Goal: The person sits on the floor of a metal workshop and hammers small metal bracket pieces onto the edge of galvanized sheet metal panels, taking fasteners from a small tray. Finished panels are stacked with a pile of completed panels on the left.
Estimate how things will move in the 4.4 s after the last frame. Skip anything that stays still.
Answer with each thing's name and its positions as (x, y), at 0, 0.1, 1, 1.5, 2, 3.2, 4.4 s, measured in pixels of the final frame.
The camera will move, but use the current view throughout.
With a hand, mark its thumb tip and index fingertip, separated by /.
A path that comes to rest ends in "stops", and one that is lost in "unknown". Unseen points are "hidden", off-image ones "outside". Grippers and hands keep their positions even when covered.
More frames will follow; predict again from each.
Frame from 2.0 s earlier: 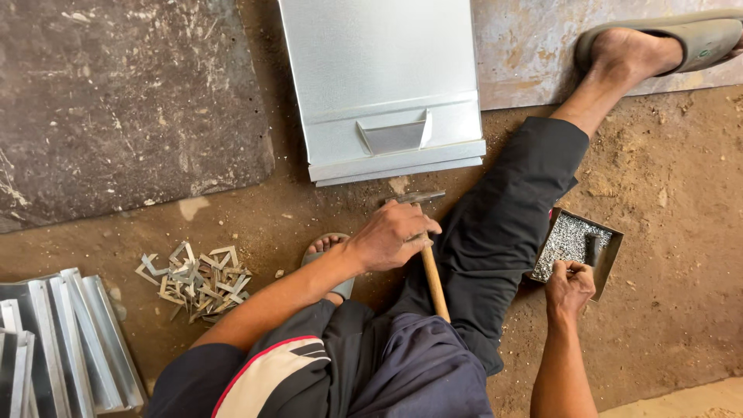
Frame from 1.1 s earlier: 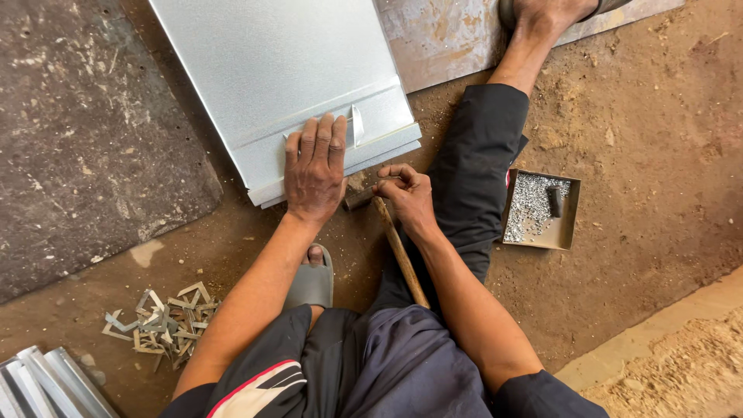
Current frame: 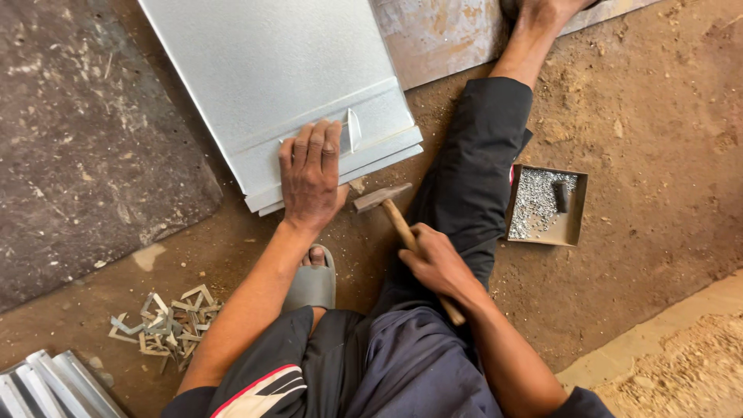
wooden-handled hammer: (401, 226) (411, 230) (408, 189) (402, 171) (428, 212) (399, 164) (374, 231)
galvanized sheet metal panel with handle: (284, 87) (287, 92) (288, 99) (279, 83) (291, 109) (274, 88) (290, 108)
left hand: (329, 172)/(334, 124) (331, 174)/(335, 125) (365, 173)/(336, 126) stops
right hand: (399, 253)/(407, 244) (415, 259)/(413, 250) (409, 213)/(409, 231) (418, 217)/(407, 237) (409, 216)/(401, 226) (410, 168)/(402, 204) (523, 208)/(524, 209)

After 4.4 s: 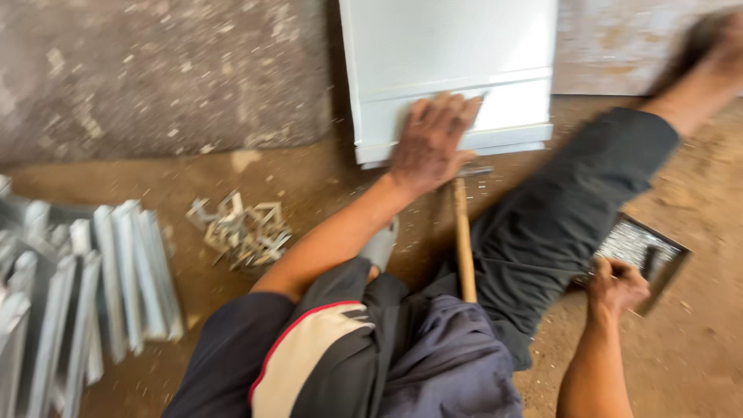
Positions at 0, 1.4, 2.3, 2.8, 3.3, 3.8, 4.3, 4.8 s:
wooden-handled hammer: (462, 221) (470, 225) (519, 163) (519, 154) (560, 190) (521, 159) (524, 187) (485, 232)
galvanized sheet metal panel with handle: (448, 70) (446, 48) (432, 43) (431, 48) (432, 68) (433, 32) (436, 60) (436, 45)
left hand: (474, 158)/(475, 98) (455, 155)/(487, 93) (441, 152)/(473, 108) (445, 142)/(473, 105) (445, 139)/(471, 106) (450, 144)/(473, 107) (451, 141)/(474, 105) (449, 162)/(471, 113)
right hand: (607, 263)/(606, 264) (462, 213)/(488, 194) (512, 204)/(503, 230) (516, 202)/(506, 231) (518, 210)/(504, 230) (507, 207)/(496, 225) (507, 205)/(497, 226) (459, 243)/(469, 257)

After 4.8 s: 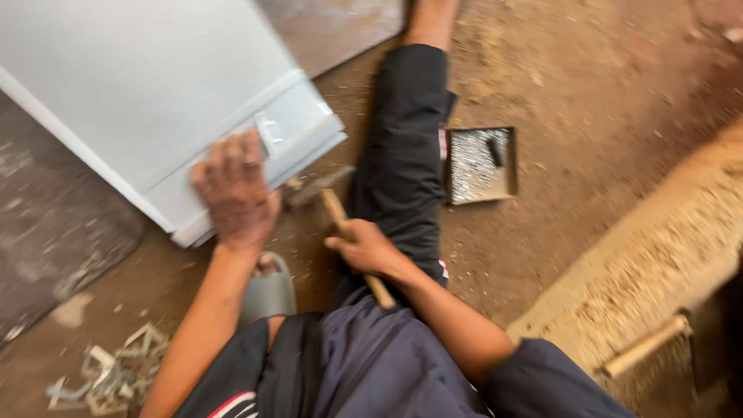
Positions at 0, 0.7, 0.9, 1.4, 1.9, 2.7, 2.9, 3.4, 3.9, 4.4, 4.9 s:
wooden-handled hammer: (341, 221) (336, 227) (336, 227) (336, 227) (336, 227) (336, 227) (336, 227) (335, 221) (305, 182) (288, 172) (282, 177)
galvanized sheet metal panel with handle: (168, 93) (173, 103) (192, 83) (209, 75) (220, 79) (218, 82) (221, 77) (216, 80) (231, 65) (244, 76) (248, 77)
left hand: (272, 181)/(249, 134) (268, 193)/(238, 141) (263, 161)/(252, 111) (248, 191)/(237, 165) (254, 188)/(245, 160) (255, 189)/(251, 156) (256, 190)/(252, 160) (277, 169)/(246, 148) (272, 107)/(270, 99) stops
right hand: (333, 240)/(350, 246) (466, 174)/(469, 172) (475, 166)/(477, 163) (353, 186)/(351, 178) (301, 194)/(299, 189) (309, 159)/(316, 152) (307, 152)/(299, 145) (319, 213)/(334, 187) (340, 204)/(350, 224) (329, 196)/(346, 214) (328, 201)/(343, 215)

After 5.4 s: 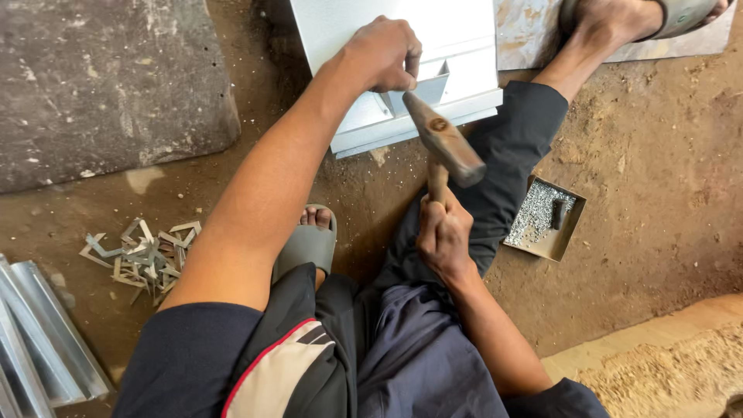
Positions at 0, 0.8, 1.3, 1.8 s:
wooden-handled hammer: (439, 168) (447, 177) (427, 151) (418, 147)
galvanized sheet metal panel with handle: (397, 60) (398, 60) (397, 44) (396, 42)

